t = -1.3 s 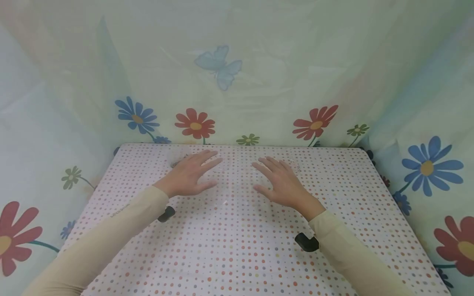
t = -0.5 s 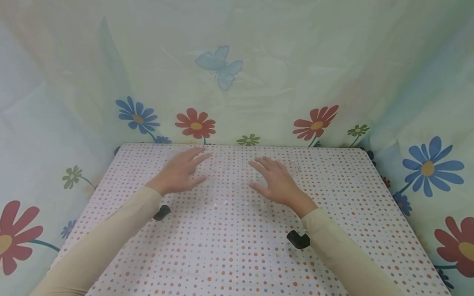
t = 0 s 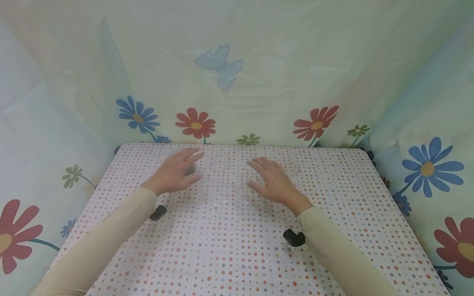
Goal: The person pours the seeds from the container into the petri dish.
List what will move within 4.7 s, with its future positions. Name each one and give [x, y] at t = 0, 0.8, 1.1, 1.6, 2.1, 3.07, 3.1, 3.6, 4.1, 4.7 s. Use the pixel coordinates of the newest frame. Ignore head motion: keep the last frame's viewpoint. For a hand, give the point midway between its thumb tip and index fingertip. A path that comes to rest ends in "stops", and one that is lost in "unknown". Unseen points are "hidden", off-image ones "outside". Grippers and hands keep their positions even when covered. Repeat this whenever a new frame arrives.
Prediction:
left hand: [212, 165] [201, 162] [198, 162] [195, 162] [193, 161] [188, 159] stops
right hand: [258, 172] [254, 170] [253, 170] [250, 170] [247, 169] [246, 169] [246, 169] [245, 167] [243, 165] [240, 164]

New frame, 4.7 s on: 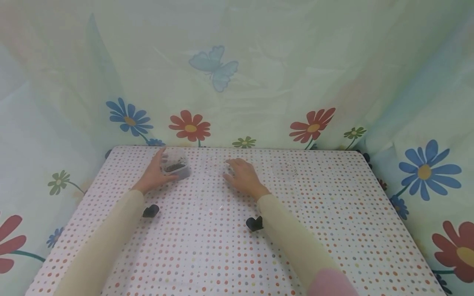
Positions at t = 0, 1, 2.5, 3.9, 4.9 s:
small clear plastic seed container: [176, 169] [175, 167] [184, 157] [192, 154] [196, 153]
left hand: [182, 161] [182, 166] [192, 158] [198, 155] [201, 153]

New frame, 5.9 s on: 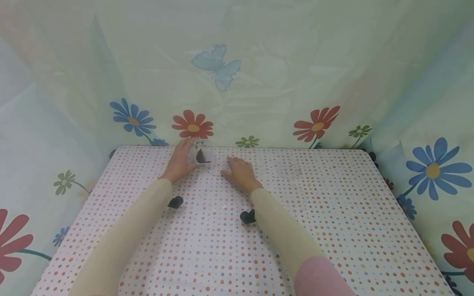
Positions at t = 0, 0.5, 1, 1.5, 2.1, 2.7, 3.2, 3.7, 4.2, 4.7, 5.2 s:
small clear plastic seed container: [201, 152] [200, 152] [201, 153] [202, 152] [203, 152] [204, 152] [208, 154] [209, 153] [212, 153] stops
left hand: [208, 151] [210, 151] [211, 151] [212, 150] [213, 150] [214, 149] [217, 150] [217, 150] [218, 150] stops

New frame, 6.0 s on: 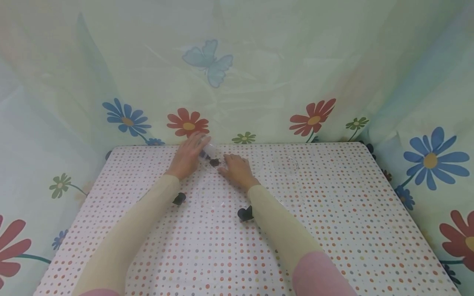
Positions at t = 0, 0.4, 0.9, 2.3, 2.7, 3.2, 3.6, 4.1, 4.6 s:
small clear plastic seed container: [208, 150] [204, 148] [205, 147] [215, 145] [216, 145] [219, 145] stops
left hand: [214, 146] [209, 144] [210, 145] [221, 143] [223, 143] [225, 144] stops

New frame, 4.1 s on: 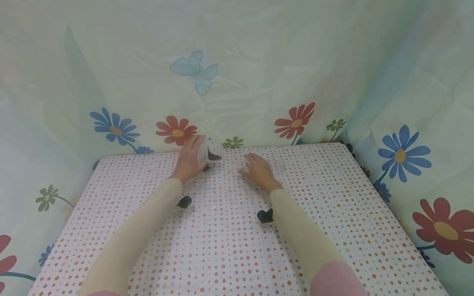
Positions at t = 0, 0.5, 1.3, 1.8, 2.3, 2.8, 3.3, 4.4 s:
small clear plastic seed container: [210, 150] [210, 150] [212, 150] [213, 152] [215, 152] [218, 152] [220, 152] [223, 152]
left hand: [216, 148] [217, 149] [218, 149] [219, 150] [222, 150] [224, 150] [226, 150] [231, 151]

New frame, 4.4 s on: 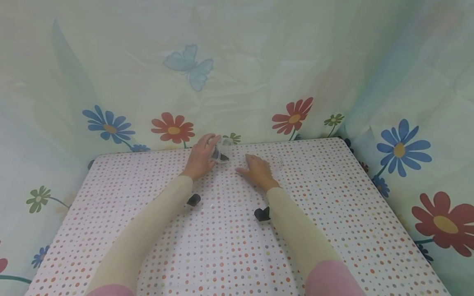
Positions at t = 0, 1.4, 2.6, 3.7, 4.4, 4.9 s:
small clear plastic seed container: [220, 150] [224, 151] [226, 150] [229, 151] stops
left hand: [228, 148] [232, 148] [234, 148] [237, 147] stops

